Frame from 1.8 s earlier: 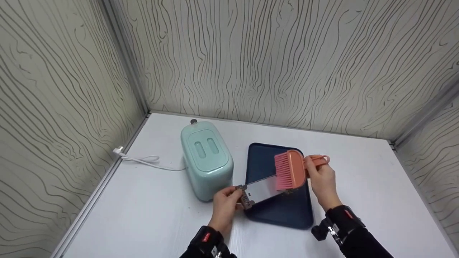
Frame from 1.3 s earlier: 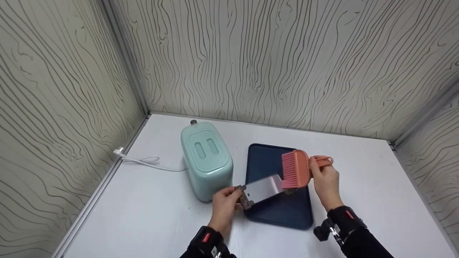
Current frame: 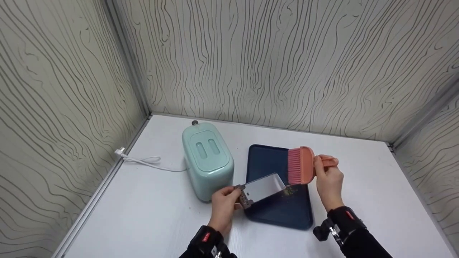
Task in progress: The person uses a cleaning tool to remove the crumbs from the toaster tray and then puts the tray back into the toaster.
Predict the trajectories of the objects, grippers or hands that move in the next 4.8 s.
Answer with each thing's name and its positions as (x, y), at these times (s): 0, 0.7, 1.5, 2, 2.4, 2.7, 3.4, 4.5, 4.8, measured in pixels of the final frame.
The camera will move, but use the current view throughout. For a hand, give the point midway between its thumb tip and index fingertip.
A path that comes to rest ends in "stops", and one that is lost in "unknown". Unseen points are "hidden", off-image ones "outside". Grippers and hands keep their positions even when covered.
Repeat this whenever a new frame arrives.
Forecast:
orange hand brush with pink bristles: (306, 165) (282, 163) (268, 179) (275, 179) (286, 176) (293, 175) (299, 174) (309, 172) (310, 169)
metal toaster crumb tray: (262, 189) (262, 191) (247, 198) (252, 194) (258, 191) (261, 190) stops
right hand: (322, 164) (300, 160) (283, 170) (290, 170) (300, 169) (307, 168) (315, 168) (325, 167) (327, 164)

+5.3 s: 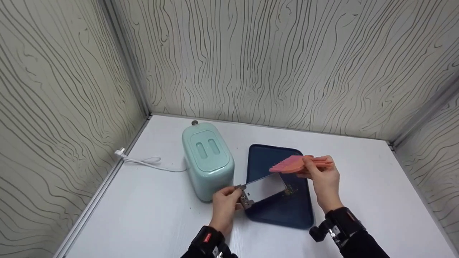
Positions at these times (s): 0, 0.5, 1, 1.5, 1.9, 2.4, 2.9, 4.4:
orange hand brush with pink bristles: (297, 165) (293, 168) (294, 174) (296, 179) (298, 180) (301, 181) (301, 180) (303, 158)
right hand: (313, 164) (307, 170) (310, 173) (313, 175) (316, 177) (318, 178) (317, 176) (318, 159)

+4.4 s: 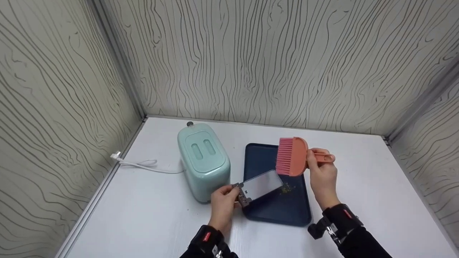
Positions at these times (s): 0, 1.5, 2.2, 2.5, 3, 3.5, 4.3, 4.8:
orange hand brush with pink bristles: (298, 156) (268, 164) (277, 167) (286, 166) (296, 166) (302, 166) (308, 165) (305, 161)
right hand: (314, 157) (284, 161) (292, 163) (300, 164) (310, 166) (317, 166) (323, 165) (319, 162)

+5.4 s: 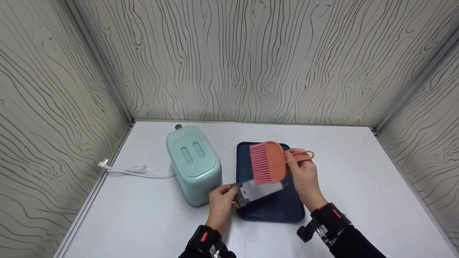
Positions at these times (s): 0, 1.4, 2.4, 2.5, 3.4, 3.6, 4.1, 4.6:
orange hand brush with pink bristles: (275, 161) (281, 168) (300, 166) (301, 165) (277, 168) (270, 174) (265, 182) (279, 178)
metal toaster crumb tray: (259, 190) (256, 189) (258, 188) (257, 187) (253, 190) (244, 193) (240, 195) (252, 190)
right hand: (291, 158) (295, 163) (313, 163) (315, 162) (293, 162) (286, 167) (279, 174) (293, 170)

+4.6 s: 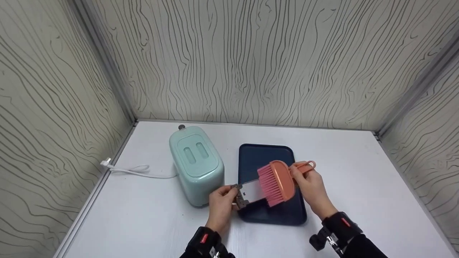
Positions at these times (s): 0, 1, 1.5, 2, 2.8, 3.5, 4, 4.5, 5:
orange hand brush with pink bristles: (282, 180) (300, 178) (305, 177) (303, 174) (290, 174) (293, 183) (295, 184) (299, 183) (323, 174)
right hand: (296, 173) (314, 172) (319, 173) (318, 169) (306, 174) (310, 180) (312, 181) (316, 181) (337, 177)

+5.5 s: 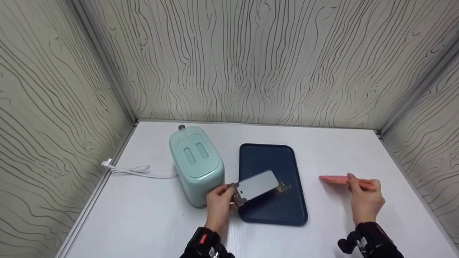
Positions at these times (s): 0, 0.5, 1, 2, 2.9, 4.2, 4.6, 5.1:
orange hand brush with pink bristles: (345, 181) (347, 184) (345, 186) (339, 191) stops
metal toaster crumb tray: (256, 186) (257, 187) (257, 187) (259, 187) (261, 182) (266, 174) (269, 170) (265, 170)
left hand: (241, 193) (241, 194) (242, 194) (243, 194) (249, 193) (256, 193) (262, 196) (270, 204)
right hand: (358, 183) (366, 191) (361, 200) (352, 212) (309, 197) (265, 207) (271, 204) (282, 200)

